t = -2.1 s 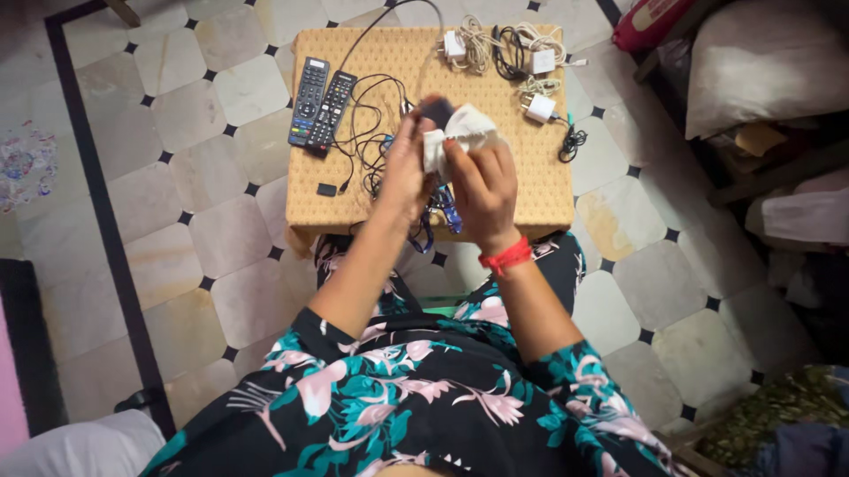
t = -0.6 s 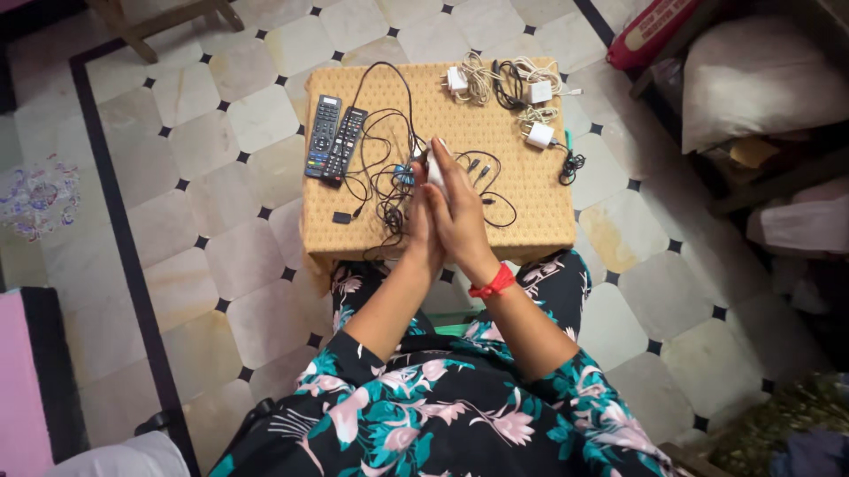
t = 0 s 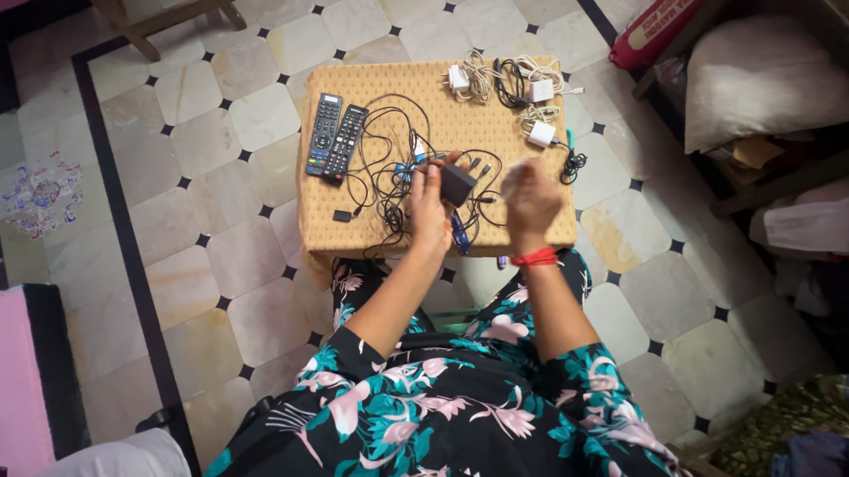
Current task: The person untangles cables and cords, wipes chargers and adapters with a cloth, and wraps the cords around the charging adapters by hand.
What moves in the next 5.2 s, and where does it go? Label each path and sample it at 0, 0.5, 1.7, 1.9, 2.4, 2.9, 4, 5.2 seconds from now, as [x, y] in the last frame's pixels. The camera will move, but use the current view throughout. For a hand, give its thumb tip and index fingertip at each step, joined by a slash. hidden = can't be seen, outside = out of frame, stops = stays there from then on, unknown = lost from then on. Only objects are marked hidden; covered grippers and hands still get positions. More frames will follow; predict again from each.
black power adapter with cord: [456, 184] [468, 181] [419, 217] [395, 193] [450, 183] [443, 190] [424, 196] [366, 176]
white cloth: [513, 182] [527, 212] [527, 212] [527, 212] [527, 212] [527, 212] [527, 212] [560, 149]
left hand: [433, 167]/[441, 167] [443, 165]/[456, 163] [423, 173]/[439, 176] [393, 134]/[420, 137] [430, 111]/[465, 96] [422, 121]/[460, 106] [408, 119]/[426, 142] [306, 137]/[328, 149]
right hand: [514, 164]/[510, 169] [484, 187]/[499, 160] [455, 143]/[460, 106] [482, 128]/[481, 118] [476, 135]/[482, 140] [455, 155]/[462, 153] [510, 179]/[523, 171] [561, 158]/[570, 154]

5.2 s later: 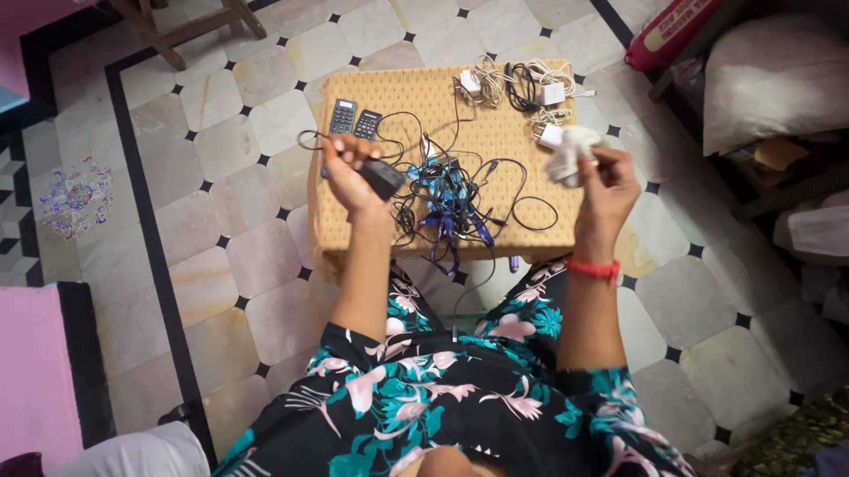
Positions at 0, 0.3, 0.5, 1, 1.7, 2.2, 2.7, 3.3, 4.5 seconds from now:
black power adapter with cord: [381, 178] [383, 178] [384, 178] [388, 179] [320, 142] [394, 175] [407, 196] [439, 205] [438, 232]
white cloth: [570, 154] [446, 178] [438, 175] [539, 178] stops
tangle of black and blue cables: [444, 196] [444, 196] [444, 196] [444, 196] [445, 133] [461, 141] stops
left hand: [324, 139]/[344, 151] [382, 138]/[398, 156] [367, 143]/[385, 161] [324, 135]/[345, 149] [209, 91]/[252, 111] [341, 121]/[357, 138] [370, 123]/[386, 145] [430, 140]/[440, 159] [458, 176]/[459, 187]
right hand: [574, 163]/[583, 159] [437, 203]/[435, 185] [441, 200]/[434, 186] [494, 273]/[481, 268] [469, 150]/[458, 132] [512, 178]/[503, 157] [469, 203]/[467, 188] [470, 166]/[477, 165] [453, 165]/[462, 158]

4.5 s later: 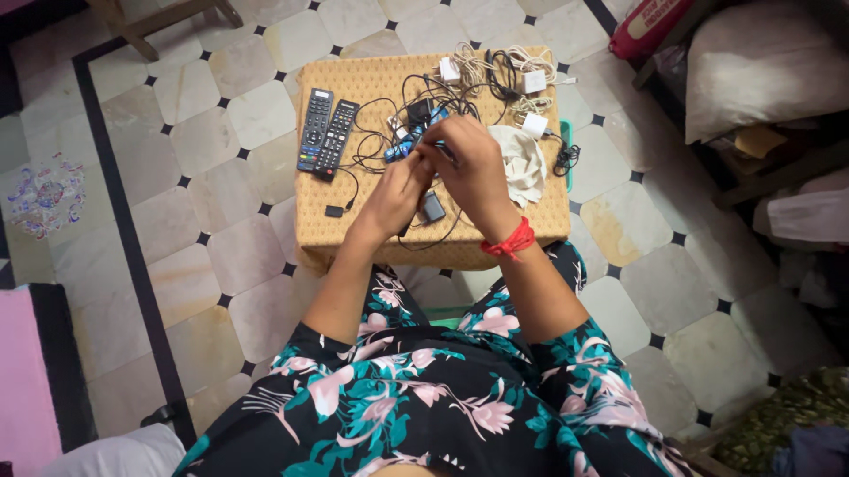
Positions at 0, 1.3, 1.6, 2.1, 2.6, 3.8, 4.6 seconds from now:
black power adapter with cord: [409, 220] hidden [411, 185] [412, 195] [419, 205] [394, 166] [315, 158]
left hand: [428, 161]/[430, 174] [402, 131]/[434, 120] [393, 127]/[429, 120] [382, 127]/[402, 150] [398, 139]/[417, 161] [388, 137]/[401, 146] [262, 121]/[283, 127]
right hand: [419, 150]/[427, 142] [418, 146]/[420, 137] [418, 151]/[411, 136] [409, 162]/[413, 154] [415, 174]/[418, 169] [407, 163]/[411, 153] [511, 91]/[513, 80]

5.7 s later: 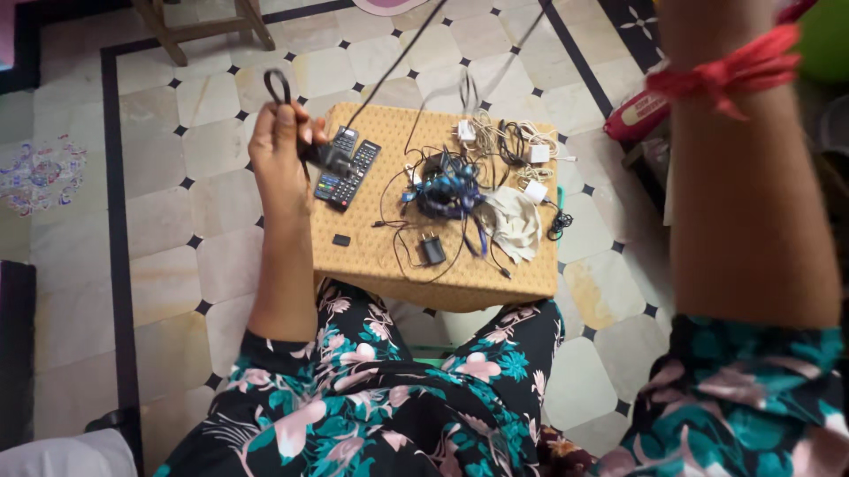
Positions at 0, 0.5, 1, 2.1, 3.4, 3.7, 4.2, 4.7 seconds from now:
black power adapter with cord: [326, 158] [259, 43] [277, 74] [401, 212] [415, 226] [411, 223] [414, 228] hidden
white cloth: [513, 223] [513, 223] [513, 223] [524, 224] [481, 215] [432, 228] [431, 240] [410, 246]
left hand: [284, 108]/[301, 119] outside outside/[236, 0] [380, 173]/[392, 180] [392, 185]/[405, 189] [399, 191]/[413, 197] [405, 195]/[417, 202] [409, 197]/[420, 203]

